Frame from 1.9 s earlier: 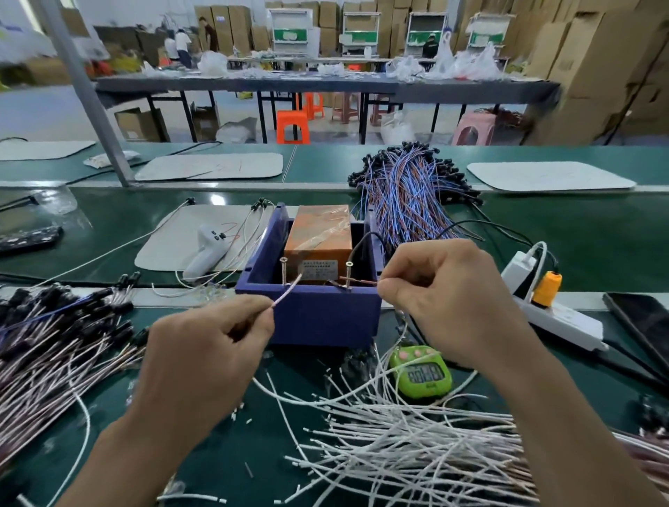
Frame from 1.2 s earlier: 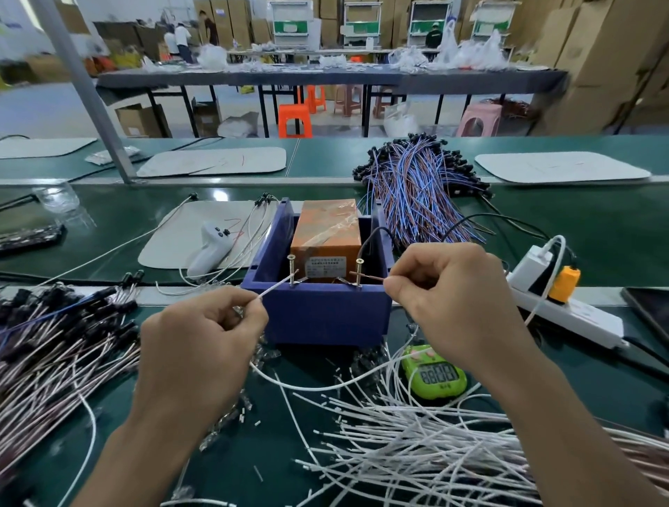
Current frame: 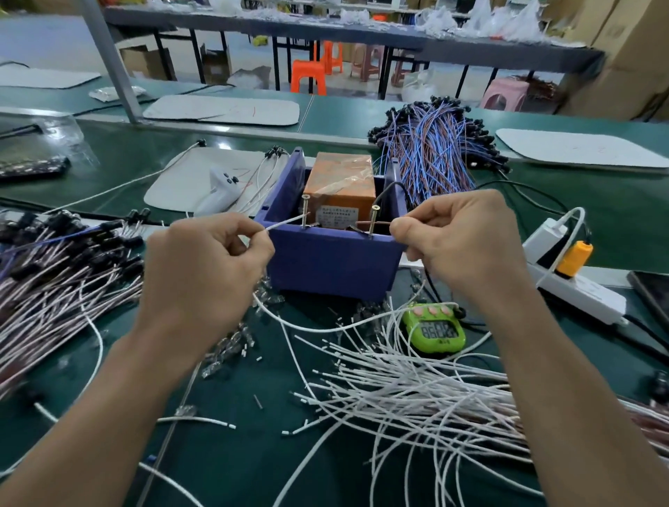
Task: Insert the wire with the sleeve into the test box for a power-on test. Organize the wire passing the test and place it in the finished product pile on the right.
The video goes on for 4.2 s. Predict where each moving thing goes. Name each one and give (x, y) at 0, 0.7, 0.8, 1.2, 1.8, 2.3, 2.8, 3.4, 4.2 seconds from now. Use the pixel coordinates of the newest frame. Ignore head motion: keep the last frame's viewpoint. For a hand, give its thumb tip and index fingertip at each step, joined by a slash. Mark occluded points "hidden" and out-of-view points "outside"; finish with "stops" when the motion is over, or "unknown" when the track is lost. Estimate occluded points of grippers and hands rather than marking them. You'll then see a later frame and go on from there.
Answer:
white and brown wire with black socket: (337, 329) (333, 328) (333, 328) (331, 327) (348, 342) (339, 313) (248, 108) (152, 104) (250, 171)
left hand: (266, 232)/(273, 247) (266, 232)/(270, 249) (264, 231)/(268, 249) (261, 231)/(265, 245) (261, 246)/(262, 263) (222, 222)/(233, 232) (219, 200)/(271, 206) (134, 97)/(133, 79) (211, 154)/(226, 164)
right hand: (392, 222)/(399, 236) (390, 211)/(408, 227) (391, 212)/(409, 227) (391, 212)/(408, 229) (411, 226)/(417, 252) (362, 372)/(372, 377) outside (133, 87)/(95, 53) (265, 119)/(262, 129)

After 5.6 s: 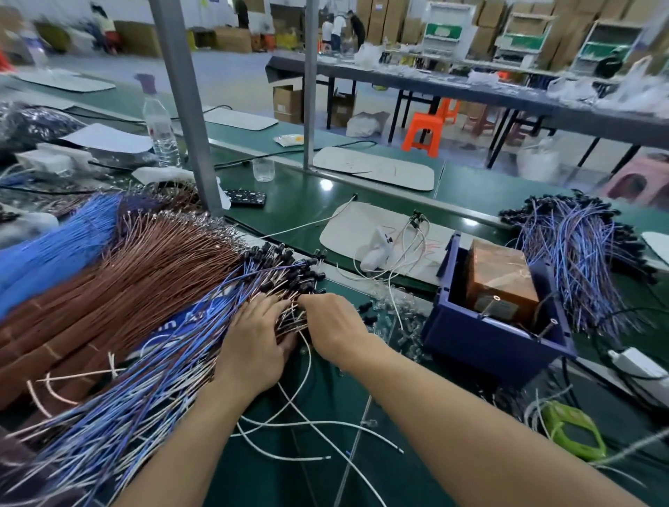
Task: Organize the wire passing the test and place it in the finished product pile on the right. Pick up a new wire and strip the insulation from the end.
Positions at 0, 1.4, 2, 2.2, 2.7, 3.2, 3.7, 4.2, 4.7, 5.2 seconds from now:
white and brown wire with black socket: (293, 317) (473, 337) (542, 404) (591, 395) (610, 411) (508, 408) (499, 439) (526, 381) (516, 380) (510, 379)
left hand: (292, 330)/(284, 299) (430, 323)/(449, 321) (501, 398)/(524, 397) (501, 424)/(497, 418) (479, 395)/(477, 383) (449, 353)/(461, 349) (471, 356)/(477, 354) (483, 337)/(502, 333) (466, 314)/(481, 320) (465, 309)/(476, 315)
right hand: (318, 316)/(304, 313) (511, 346)/(502, 350) (586, 404)/(576, 417) (520, 412)/(515, 416) (526, 407)/(513, 417) (522, 409)/(514, 424) (550, 397)/(542, 400) (564, 341)/(566, 356) (567, 342)/(572, 358) (563, 334)/(566, 354)

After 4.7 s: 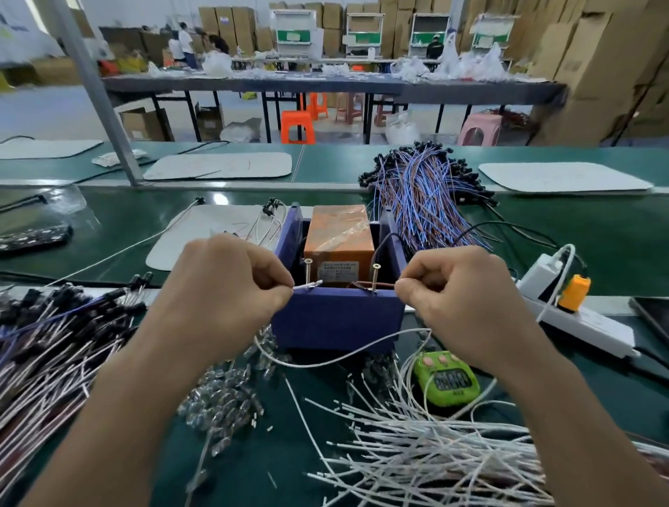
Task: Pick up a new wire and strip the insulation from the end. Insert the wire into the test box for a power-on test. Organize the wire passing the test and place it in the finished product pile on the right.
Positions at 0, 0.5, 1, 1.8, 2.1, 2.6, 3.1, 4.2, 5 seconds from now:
white and brown wire with black socket: (355, 352) (351, 353) (353, 359) (370, 335) (374, 328) (530, 399) (545, 448) hidden hidden
bundle of white and brown wires: (502, 460) (502, 460) (502, 460) (502, 460) (502, 460) (502, 460) (568, 495) (627, 501) (622, 489)
left hand: (286, 293)/(296, 295) (284, 288)/(291, 290) (280, 285)/(286, 288) (220, 197)/(222, 200) (205, 212)/(203, 206) (323, 295)/(348, 281) (529, 452)/(559, 414) (497, 461)/(510, 437) (461, 469)/(466, 465)
right hand: (399, 285)/(404, 301) (394, 278)/(400, 298) (394, 279)/(401, 299) (402, 327)/(405, 352) (419, 329)/(429, 361) (546, 386)/(582, 426) outside/(581, 479) (530, 494)/(496, 419) (538, 481)/(510, 428)

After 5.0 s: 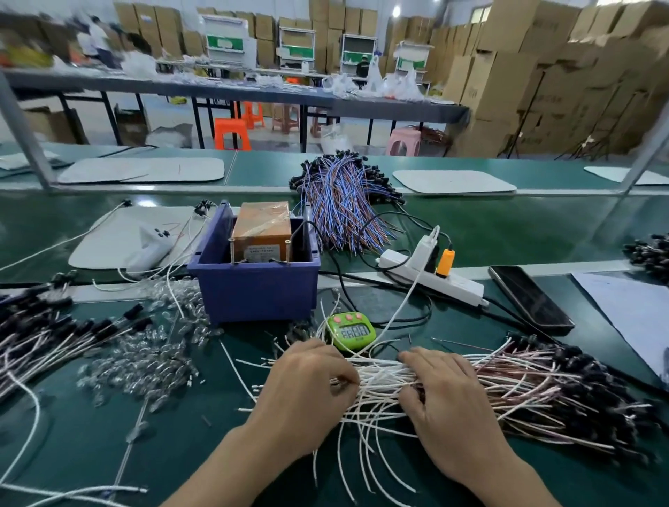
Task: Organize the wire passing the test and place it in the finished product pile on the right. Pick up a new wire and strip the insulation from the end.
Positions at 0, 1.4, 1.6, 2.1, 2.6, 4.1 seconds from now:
white and brown wire with black socket: hidden (51, 354) (53, 355) (56, 356) (43, 353) (269, 306)
bundle of white and brown wires: (460, 382) (373, 352) stops
left hand: (357, 386)/(360, 383) (20, 362)/(22, 346) (36, 355)/(27, 350) (53, 356)/(46, 352) (44, 374)/(38, 365) (238, 320)/(243, 305)
right hand: (407, 384)/(396, 358) (118, 334)/(82, 342) (96, 328)/(78, 336) (83, 343)/(77, 342) (56, 324)/(41, 335) (320, 306)/(302, 304)

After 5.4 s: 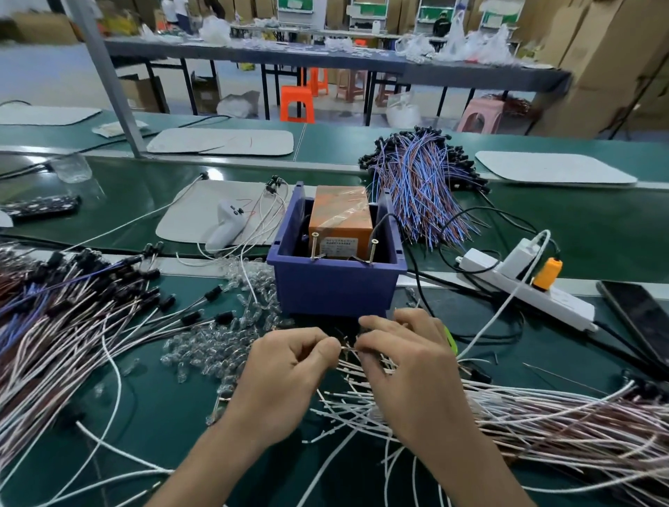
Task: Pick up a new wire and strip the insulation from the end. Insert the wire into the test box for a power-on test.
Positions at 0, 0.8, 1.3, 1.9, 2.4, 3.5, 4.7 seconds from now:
white and brown wire with black socket: (348, 348) (349, 339) (355, 334) (376, 333) (363, 322) (357, 331) (368, 319)
left hand: (340, 340)/(328, 371) (307, 331)/(312, 313) (310, 321)/(319, 310) (326, 284)/(343, 282) (275, 269)/(268, 274) (289, 254)/(286, 271) (277, 197)/(274, 196)
right hand: (359, 354)/(356, 346) (378, 332)/(375, 347) (375, 336)/(371, 349) (426, 248)/(414, 242) (398, 257)/(387, 271) (385, 257)/(393, 267) (396, 311)/(404, 324)

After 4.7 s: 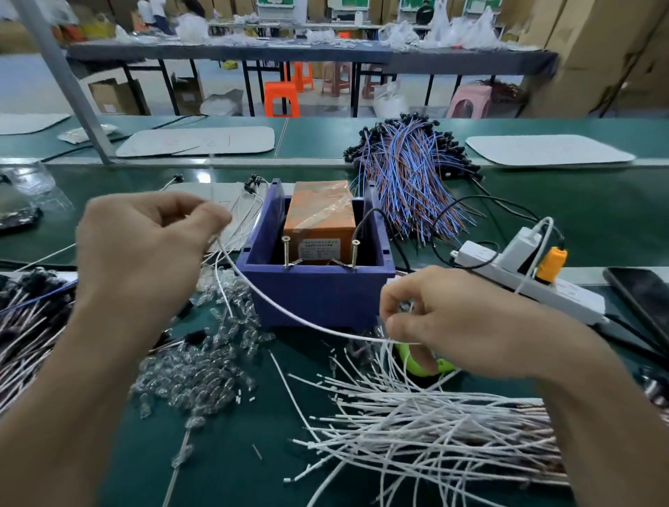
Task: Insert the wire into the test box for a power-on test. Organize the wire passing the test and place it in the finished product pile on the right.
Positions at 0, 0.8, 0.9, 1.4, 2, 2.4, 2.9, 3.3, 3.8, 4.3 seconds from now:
white and brown wire with black socket: (350, 336) (398, 331) (418, 323) (527, 395) hidden hidden hidden hidden hidden hidden
bundle of white and brown wires: (491, 434) (491, 434) (491, 434) (491, 434) (577, 445) (583, 443) (590, 453) (596, 469) outside outside
left hand: (232, 198)/(228, 196) (396, 334)/(414, 354) (387, 331)/(417, 338) (450, 401)/(446, 410) (549, 499)/(526, 398) (532, 463)/(525, 405) (551, 483)/(555, 407) (511, 443)/(511, 393) (242, 366)/(261, 338) (36, 401)/(55, 377)
right hand: (386, 322)/(395, 337) (408, 307)/(399, 316) (438, 320)/(441, 334) (643, 386)/(639, 392) (631, 463)/(593, 407) outside/(627, 395) (637, 433)/(589, 393) (518, 450)/(509, 386) (250, 380)/(239, 365) (143, 377)/(118, 379)

